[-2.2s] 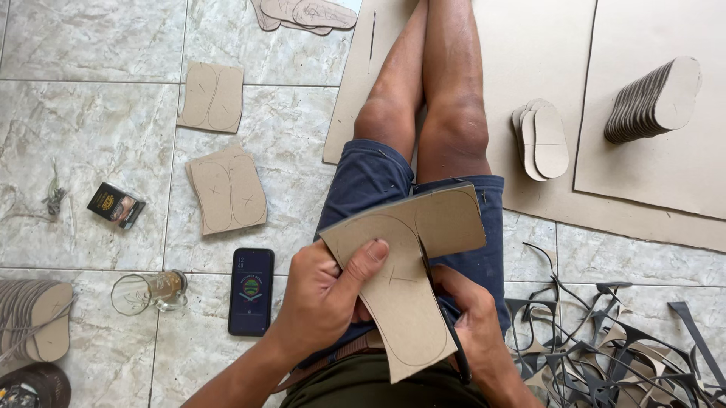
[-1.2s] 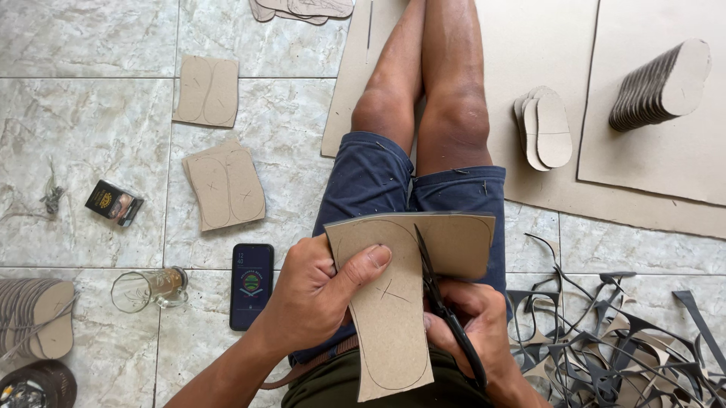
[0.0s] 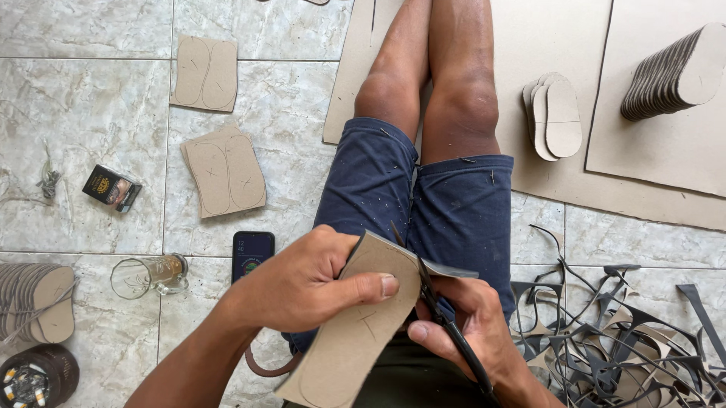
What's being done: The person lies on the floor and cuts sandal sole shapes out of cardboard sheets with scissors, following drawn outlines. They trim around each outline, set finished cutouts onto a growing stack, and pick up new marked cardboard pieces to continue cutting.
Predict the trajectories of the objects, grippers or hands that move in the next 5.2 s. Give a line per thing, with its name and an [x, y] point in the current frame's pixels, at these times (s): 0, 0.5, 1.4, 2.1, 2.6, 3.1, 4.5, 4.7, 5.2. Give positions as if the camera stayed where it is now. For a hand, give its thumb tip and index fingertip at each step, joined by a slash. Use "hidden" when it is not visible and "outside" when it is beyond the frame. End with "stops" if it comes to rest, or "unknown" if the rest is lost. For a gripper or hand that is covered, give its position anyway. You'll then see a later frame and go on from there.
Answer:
black scissors: [437, 304] [437, 283] [440, 286] [442, 291] [435, 303] [438, 307] [450, 306] stops
cardboard sole piece with dark backing: [357, 317] [340, 265] [342, 270] [338, 249] [328, 216] [344, 222] [398, 278] [410, 298] [413, 313]
left hand: [384, 287]/[383, 297] [387, 259]/[395, 253] [384, 259]/[391, 255] [381, 256]/[387, 254] [365, 242]/[364, 231] [358, 230]/[367, 232] [393, 256]/[407, 251] [398, 263]/[415, 260] [402, 271]/[422, 270]
right hand: [417, 330]/[413, 303] [424, 318]/[411, 283] [438, 325]/[424, 291] [445, 332]/[420, 297] [433, 348]/[412, 309] [429, 350]/[416, 310] [416, 323]/[418, 303] [420, 330]/[415, 287] [422, 334]/[413, 294]

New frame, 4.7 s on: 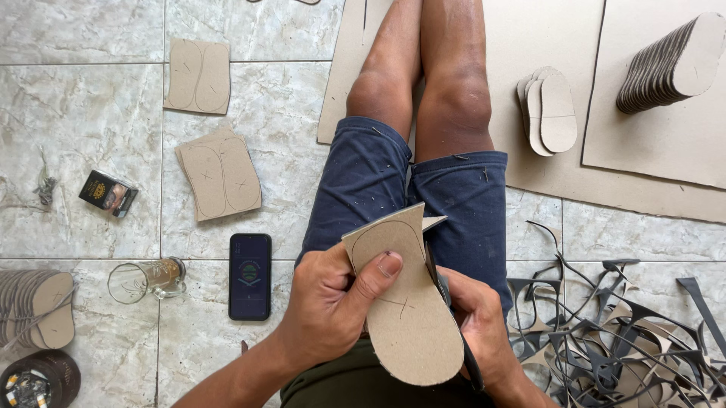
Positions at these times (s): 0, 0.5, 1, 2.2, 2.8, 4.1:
black scissors: [445, 301] [447, 305] [440, 298] [433, 283] [432, 291] [429, 309]
cardboard sole piece with dark backing: [403, 297] [406, 312] [386, 320] [339, 279] [331, 272] [322, 242]
left hand: [390, 262]/[407, 260] [394, 270]/[416, 269] [390, 273]/[412, 274] [379, 260]/[401, 267] [370, 266]/[381, 262] [358, 268]/[358, 268]
right hand: [415, 329]/[411, 286] [418, 333]/[410, 293] [416, 320]/[405, 299] [423, 320]/[402, 271] [430, 327]/[407, 288] [415, 352]/[420, 322]

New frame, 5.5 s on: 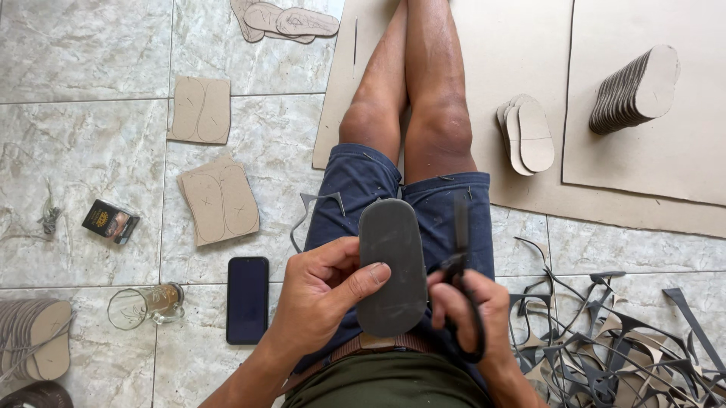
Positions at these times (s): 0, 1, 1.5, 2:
black scissors: [458, 278] [441, 266] [451, 270] [443, 264]
cardboard sole piece with dark backing: [391, 266] [405, 256] [395, 251] [404, 262]
left hand: [381, 271]/[391, 251] [402, 280]/[408, 249] [384, 258]/[398, 242] [391, 255]/[392, 210]
right hand: [437, 288]/[432, 297] [436, 271]/[412, 275] [414, 287]/[408, 274] [432, 285]/[408, 277]

